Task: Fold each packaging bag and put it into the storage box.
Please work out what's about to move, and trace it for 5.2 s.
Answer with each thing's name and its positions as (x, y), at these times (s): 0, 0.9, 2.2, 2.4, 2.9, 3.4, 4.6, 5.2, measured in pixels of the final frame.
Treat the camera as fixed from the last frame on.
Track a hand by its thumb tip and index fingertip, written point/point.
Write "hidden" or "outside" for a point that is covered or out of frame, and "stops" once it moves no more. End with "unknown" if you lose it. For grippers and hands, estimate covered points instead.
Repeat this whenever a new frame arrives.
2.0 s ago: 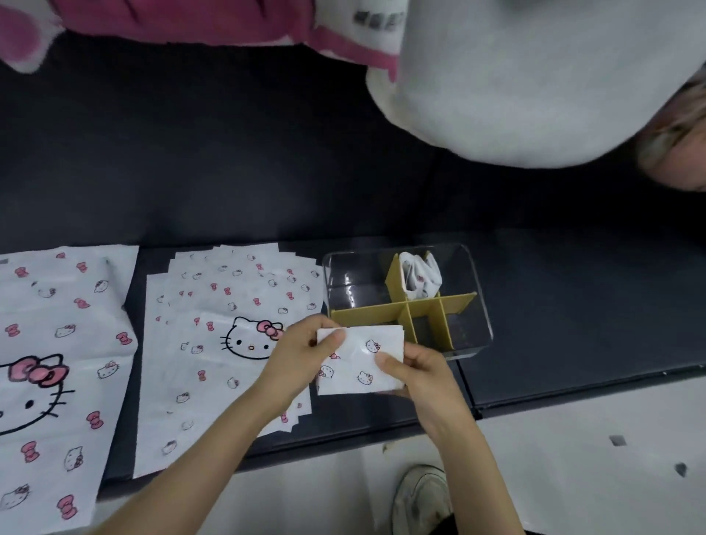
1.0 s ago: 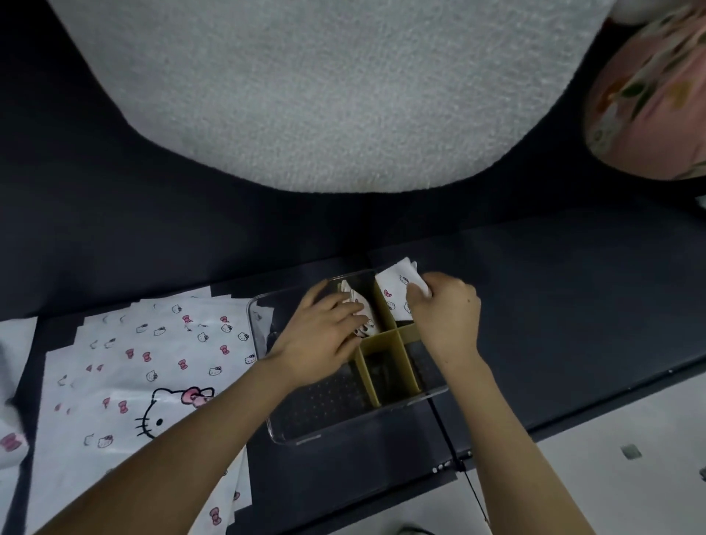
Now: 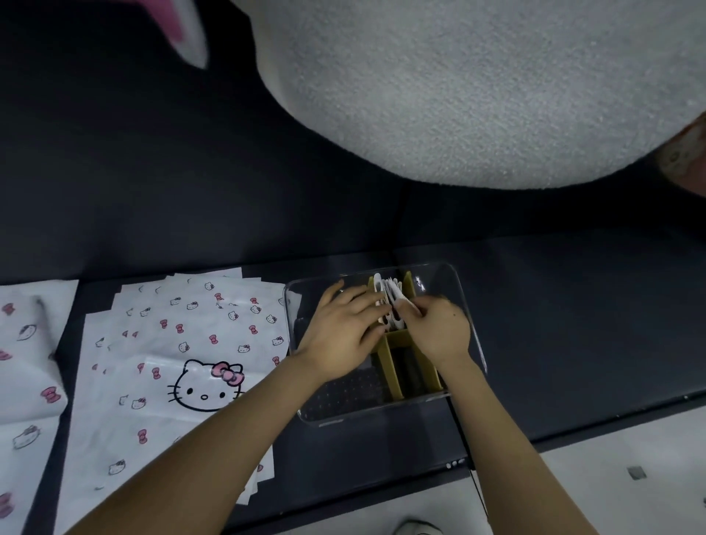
small white Hello Kitty bag: (206, 378) (189, 422) (193, 424) (196, 448) (196, 453) (199, 451) (208, 445) (204, 446)
left hand: (378, 328)/(382, 313) (48, 511)/(75, 493) (95, 456)/(88, 430) (95, 478)/(98, 442) (111, 466)/(119, 441) (144, 471)/(157, 436) (157, 460)/(168, 422) (161, 473)/(173, 417)
right hand: (399, 298)/(407, 323) (185, 476)/(201, 477) (235, 376)/(235, 395) (228, 395)/(230, 412) (236, 399)/(235, 416) (242, 395)/(241, 408) (200, 458)/(216, 429) (228, 412)/(240, 375)

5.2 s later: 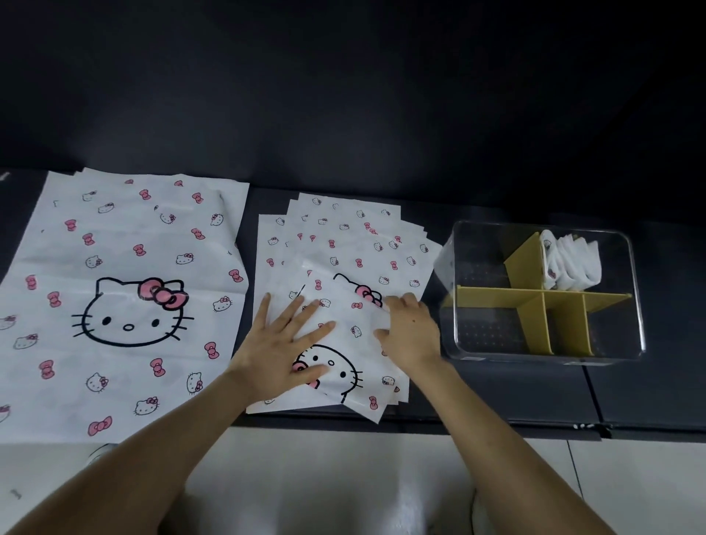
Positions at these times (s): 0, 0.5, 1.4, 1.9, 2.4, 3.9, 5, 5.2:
left hand: (327, 360)/(331, 319) (285, 398)/(325, 374) (287, 330)/(287, 335) (284, 347)/(300, 323) (330, 353)/(326, 320) (346, 354)/(337, 320) (340, 379)/(353, 356) (332, 399)/(351, 371)
right hand: (377, 327)/(386, 298) (368, 369)/(369, 365) (375, 350)/(394, 365) (379, 347)/(396, 362) (381, 347)/(396, 361) (379, 346)/(395, 361) (383, 377)/(379, 367) (370, 390)/(368, 380)

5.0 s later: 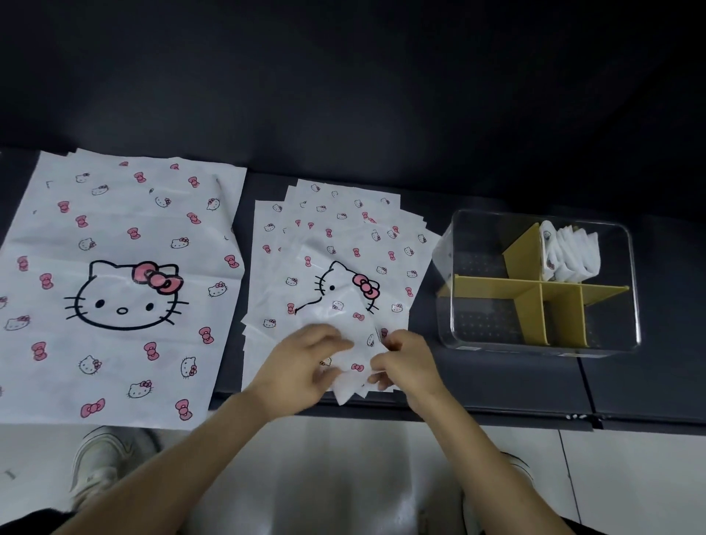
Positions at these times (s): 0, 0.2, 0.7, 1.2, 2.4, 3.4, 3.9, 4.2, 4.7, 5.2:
small white Hello Kitty bag: (342, 345) (340, 351) (342, 339) (340, 339) (351, 342) (650, 266) (576, 247) (562, 251) hidden hidden
small white Hello Kitty bag: (347, 283) (347, 283) (347, 283) (347, 283) (347, 283) (347, 283) (347, 283) (347, 283) (347, 283) (339, 297)
left hand: (336, 366)/(349, 344) (326, 385)/(346, 358) (322, 337)/(308, 361) (308, 333)/(301, 312) (332, 326)/(333, 322) (576, 265)/(573, 262) (546, 265)/(554, 258) (542, 261)/(546, 256) (334, 293)/(330, 286) (293, 360)/(284, 337)
right hand: (379, 365)/(374, 355) (365, 378)/(363, 368) (359, 333)/(368, 351) (360, 332)/(382, 355) (368, 340)/(380, 341) (681, 264)/(670, 286) (579, 245)/(602, 267) (565, 239)/(580, 269) (437, 292)/(438, 295) (366, 346)/(372, 336)

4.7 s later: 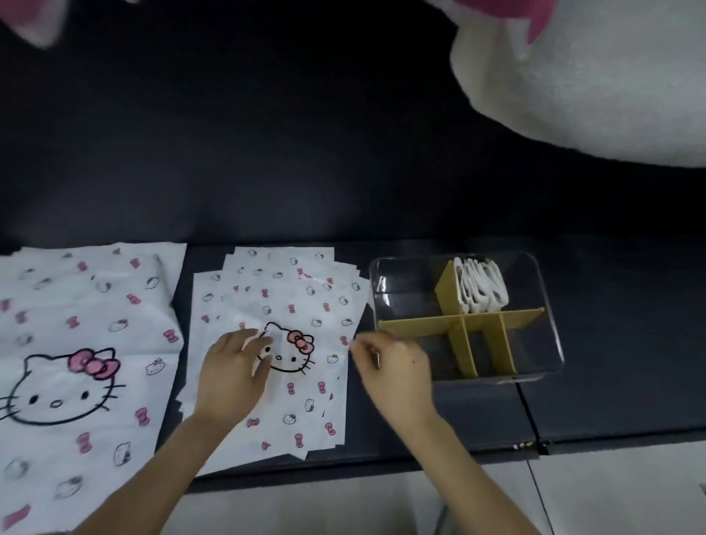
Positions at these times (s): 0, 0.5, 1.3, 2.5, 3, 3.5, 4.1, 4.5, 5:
small white Hello Kitty bag: (284, 345) (280, 355) (250, 439) (257, 423) (271, 420) stops
left hand: (266, 355)/(265, 347) (231, 430)/(226, 406) (142, 366)/(145, 366) (186, 426)/(189, 415) (198, 425)/(203, 406) (242, 432)/(244, 407) (246, 441)/(243, 403) (248, 444)/(243, 403) (241, 434)/(245, 398)
right hand: (354, 342)/(357, 344) (309, 402)/(313, 391) (293, 392)/(283, 391) (280, 404)/(284, 413) (315, 399)/(319, 418) (320, 402)/(333, 425) (300, 414)/(313, 381) (308, 409)/(318, 390) (310, 408)/(313, 409)

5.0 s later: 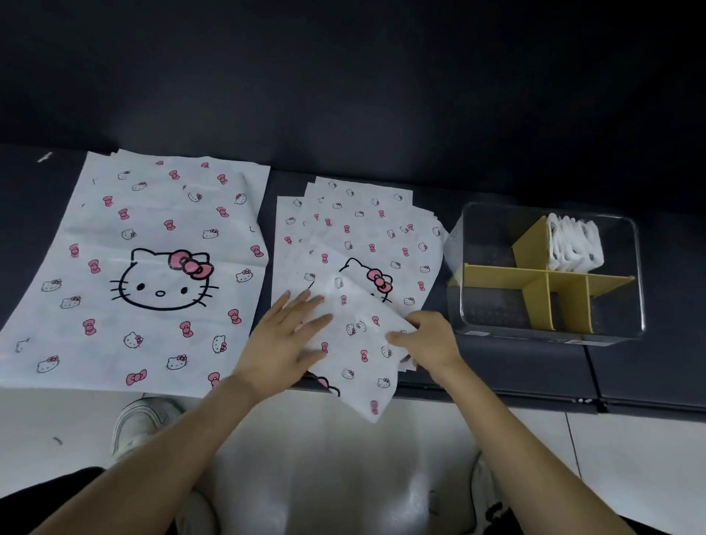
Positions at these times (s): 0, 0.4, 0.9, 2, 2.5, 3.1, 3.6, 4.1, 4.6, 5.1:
small white Hello Kitty bag: (347, 343) (356, 355) (349, 330) (355, 331) (351, 333) (349, 320) (356, 326) stops
left hand: (326, 345)/(327, 316) (326, 361)/(333, 365) (308, 321)/(307, 321) (342, 344)/(329, 309) (346, 351)/(331, 312) (325, 350)/(347, 333) (336, 325)/(326, 348) (323, 305)/(313, 300) (330, 322)/(328, 300) (331, 323)/(326, 301)
right hand: (388, 334)/(394, 335) (387, 355)/(389, 361) (390, 321)/(393, 336) (392, 319)/(404, 313) (373, 304)/(371, 281) (378, 337)/(376, 336) (364, 320)/(369, 317) (378, 319)/(395, 329) (379, 317)/(387, 318) (372, 324)/(382, 324)

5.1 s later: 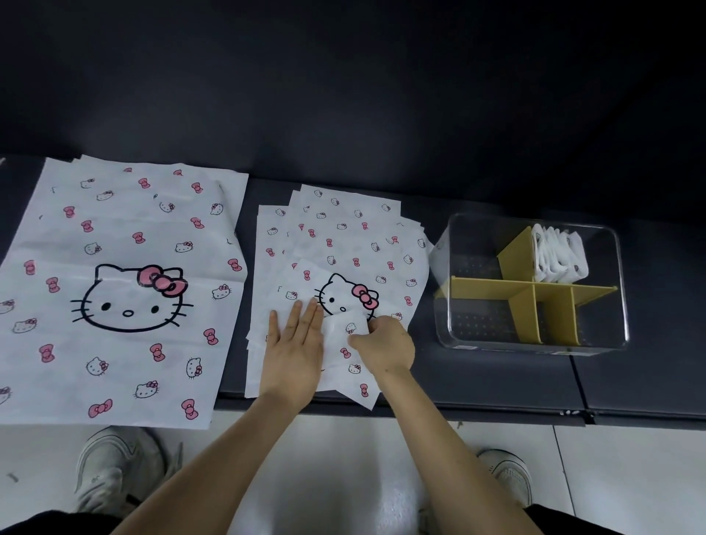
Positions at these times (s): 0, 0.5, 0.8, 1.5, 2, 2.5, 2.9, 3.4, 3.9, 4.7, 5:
small white Hello Kitty bag: (341, 336) (367, 328) (461, 321) (643, 265) (576, 249) (591, 249) hidden hidden hidden hidden hidden
small white Hello Kitty bag: (346, 295) (346, 295) (346, 295) (346, 295) (346, 295) (346, 295) (347, 298) (333, 335) (346, 329) (339, 347) (339, 345)
left hand: (314, 339)/(310, 316) (330, 307)/(336, 317) (420, 294)/(432, 300) (568, 273)/(582, 259) (534, 279)/(540, 268) (478, 273)/(477, 260) (322, 335)/(306, 329) (289, 393)/(299, 345) (281, 324)/(264, 346) (335, 354)/(331, 324) (340, 357)/(329, 323)
right hand: (358, 340)/(368, 341) (380, 333)/(403, 308) (474, 324)/(470, 309) (663, 267)/(668, 286) (572, 246)/(590, 263) (581, 239)/(572, 255) (357, 342)/(377, 323) (353, 345)/(370, 374) (410, 307)/(384, 322) (392, 339)/(405, 352) (392, 339)/(399, 353)

